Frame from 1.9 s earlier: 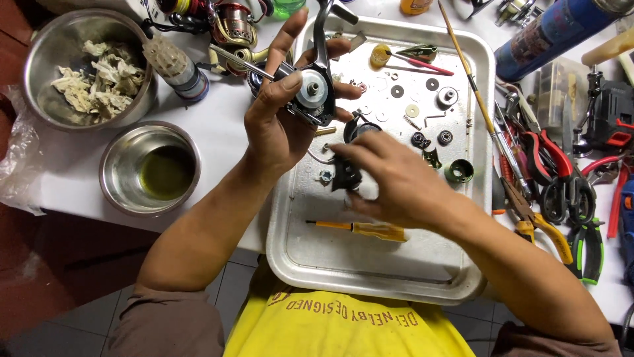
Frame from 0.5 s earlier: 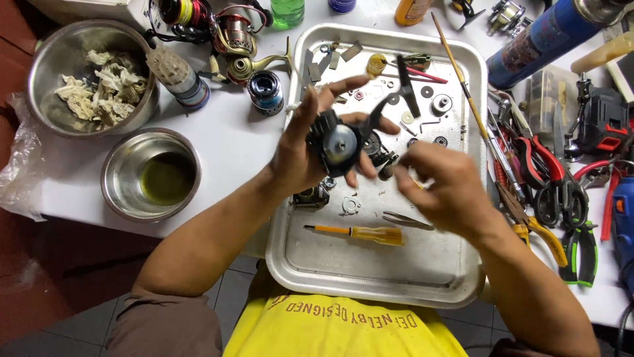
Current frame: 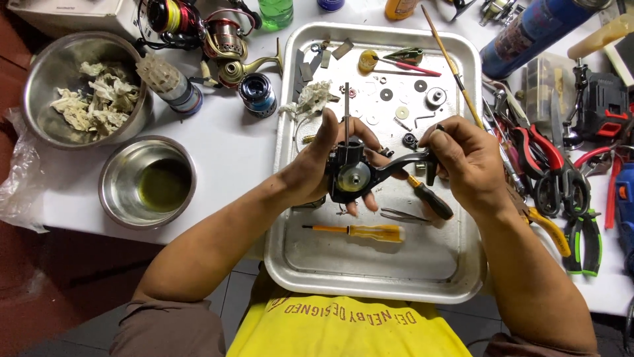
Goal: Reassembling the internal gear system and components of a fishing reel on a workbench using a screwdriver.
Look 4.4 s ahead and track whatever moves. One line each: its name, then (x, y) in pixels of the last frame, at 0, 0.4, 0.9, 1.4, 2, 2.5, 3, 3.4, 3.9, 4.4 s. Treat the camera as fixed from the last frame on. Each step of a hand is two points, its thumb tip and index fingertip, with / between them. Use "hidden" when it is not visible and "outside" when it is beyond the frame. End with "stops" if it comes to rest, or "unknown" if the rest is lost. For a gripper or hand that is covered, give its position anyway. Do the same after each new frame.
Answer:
black fishing reel body: (355, 173) (373, 160) (373, 151) (376, 147) (379, 151) (383, 154) (381, 152) (375, 145) (363, 133) (359, 132)
silver drive gear with shaft: (354, 178) (373, 161) (370, 154) (375, 154) (384, 163) (387, 167) (394, 161) (410, 155) (434, 147) (433, 150)
left hand: (323, 110)/(380, 144) (344, 121)/(395, 135) (359, 136)/(384, 128) (371, 142)/(388, 127) (389, 175)/(391, 132) (386, 160)/(394, 137) (378, 144)/(391, 129) (361, 126)/(381, 118) (338, 107)/(371, 106) (329, 107)/(369, 102)
right hand: (437, 136)/(426, 144) (449, 116)/(431, 133) (461, 113)/(443, 123) (467, 122)/(481, 92) (396, 171)/(392, 164) (398, 170)/(394, 167) (404, 166)/(402, 165) (423, 155)/(412, 158) (452, 148)/(436, 148) (450, 152)/(435, 151)

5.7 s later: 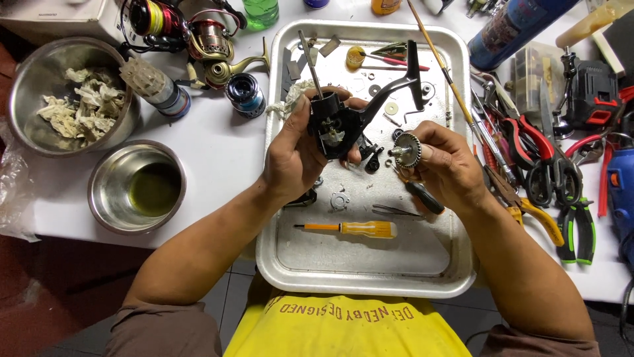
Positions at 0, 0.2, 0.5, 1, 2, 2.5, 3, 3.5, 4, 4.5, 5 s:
black fishing reel body: (338, 124) (340, 121) (345, 120) (342, 118) (325, 117) (319, 114) (313, 110) (314, 110) (314, 110) (317, 109) (272, 83)
silver drive gear with shaft: (406, 151) (406, 150) (405, 151) (449, 134) (431, 130) (415, 144) (385, 169) (365, 176) (355, 174) stops
left hand: (304, 98)/(345, 91) (306, 101)/(344, 88) (317, 113)/(349, 90) (320, 108)/(347, 92) (293, 87)/(341, 91) (286, 86)/(333, 90) (277, 83)/(325, 83) (281, 82)/(326, 82) (279, 84)/(325, 81) (282, 85)/(328, 83) (225, 63)/(279, 53)
right hand: (423, 149)/(409, 152) (423, 150)/(410, 154) (422, 151)/(410, 154) (464, 138)/(453, 134) (445, 130)/(441, 133) (426, 139)/(423, 145) (391, 170)/(398, 177) (373, 178)/(375, 178) (364, 179)/(366, 176) (367, 177)/(372, 175) (438, 118)/(443, 129)

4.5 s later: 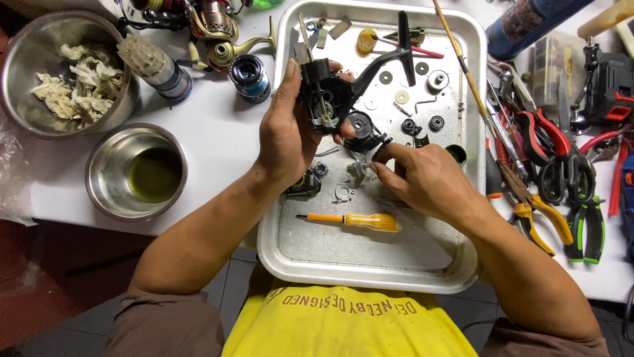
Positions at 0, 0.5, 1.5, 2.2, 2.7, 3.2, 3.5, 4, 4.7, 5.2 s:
black fishing reel body: (328, 96) (281, 66) (251, 53) (185, 38) (270, 79) (368, 154) (382, 184) (383, 185) stops
left hand: (292, 69)/(340, 69) (232, 42)/(289, 34) (189, 26)/(253, 12) (106, 29)/outside (220, 49)/(271, 45) (355, 124)/(384, 132) (380, 156)/(399, 167) (379, 148)/(410, 163) (379, 160)/(411, 141) (390, 163)/(418, 154)
right hand: (375, 169)/(380, 168) (454, 109)/(457, 122) (308, 61)/(308, 61) (237, 114)/(240, 101) (317, 161)/(328, 146) (454, 81)/(449, 80) (424, 113)/(408, 118) (416, 107)/(406, 127) (408, 113)/(397, 122) (407, 117)/(405, 136)

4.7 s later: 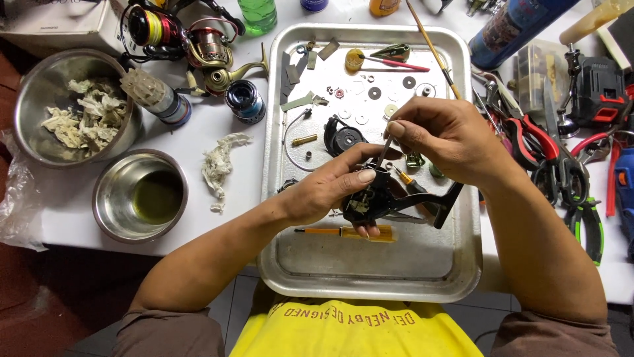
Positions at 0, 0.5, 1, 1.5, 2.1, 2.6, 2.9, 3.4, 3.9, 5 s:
black fishing reel body: (371, 195) (376, 198) (373, 191) (242, 90) (193, 89) (220, 97) (258, 108) (304, 124) (295, 115) (305, 119)
yellow screwdriver: (352, 232) (352, 232) (352, 232) (352, 232) (352, 232) (352, 232) (352, 232) (359, 229) (366, 211) (355, 226)
left hand: (365, 174)/(395, 154) (376, 176)/(404, 166) (368, 171)/(398, 160) (194, 69)/(220, 35) (133, 67)/(157, 21) (164, 72)/(192, 25) (216, 84)/(239, 47) (284, 108)/(299, 69) (276, 100)/(289, 61) (300, 112)/(305, 70)
right hand: (389, 128)/(380, 137) (390, 132)/(390, 149) (396, 118)/(387, 123) (392, 134)/(401, 147) (207, 169)/(212, 154) (226, 179)/(233, 146) (332, 214)/(337, 189) (375, 245)/(374, 225) (383, 224)/(385, 207) (357, 188)/(358, 171)

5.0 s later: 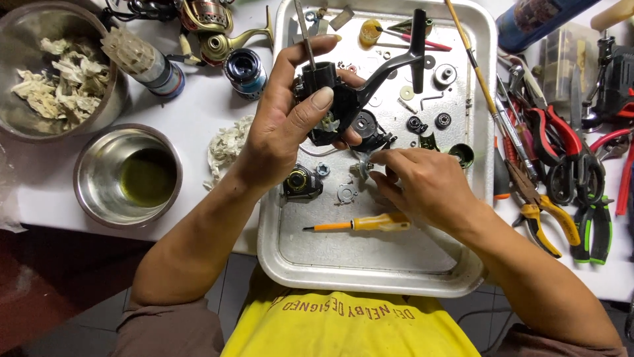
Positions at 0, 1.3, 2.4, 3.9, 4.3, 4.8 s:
black fishing reel body: (330, 104) (371, 125) (391, 143) (379, 156) stops
silver drive gear with shaft: (364, 168) (399, 170) (402, 192) (417, 196) (413, 191) (414, 190)
left hand: (328, 96)/(333, 44) (386, 180)/(364, 65) (388, 184)/(401, 103) (400, 220)/(392, 129) (403, 210)/(390, 133) (403, 210)/(394, 139)
right hand: (371, 180)/(373, 161) (405, 176)/(411, 164) (406, 197)/(412, 184) (416, 197)/(426, 186) (412, 194)/(424, 183) (412, 193)/(425, 185)

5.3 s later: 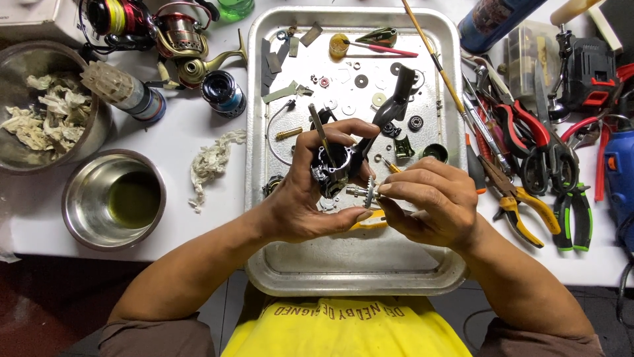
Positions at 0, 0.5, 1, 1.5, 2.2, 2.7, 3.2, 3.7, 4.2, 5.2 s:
black fishing reel body: (337, 166) (335, 162) (325, 153) (318, 146) (322, 146) (321, 147) (323, 148) (340, 162) stops
silver drive gear with shaft: (369, 192) (367, 189) (357, 178) (351, 171) (355, 172) (355, 173) (356, 175) (370, 186) stops
left hand: (367, 212)/(347, 146) (363, 208)/(346, 141) (354, 199)/(333, 129) (347, 188)/(323, 120) (350, 190)/(329, 122) (350, 190)/(329, 121) (354, 190)/(333, 122) (366, 204)/(351, 138) (368, 206)/(353, 140) (367, 207)/(355, 142)
right hand: (376, 195)/(385, 187) (390, 191)/(394, 187) (414, 184)/(409, 170) (371, 189)/(368, 183) (373, 189)/(379, 180) (376, 196)/(374, 184) (375, 183)/(384, 179) (375, 192)/(383, 179) stops

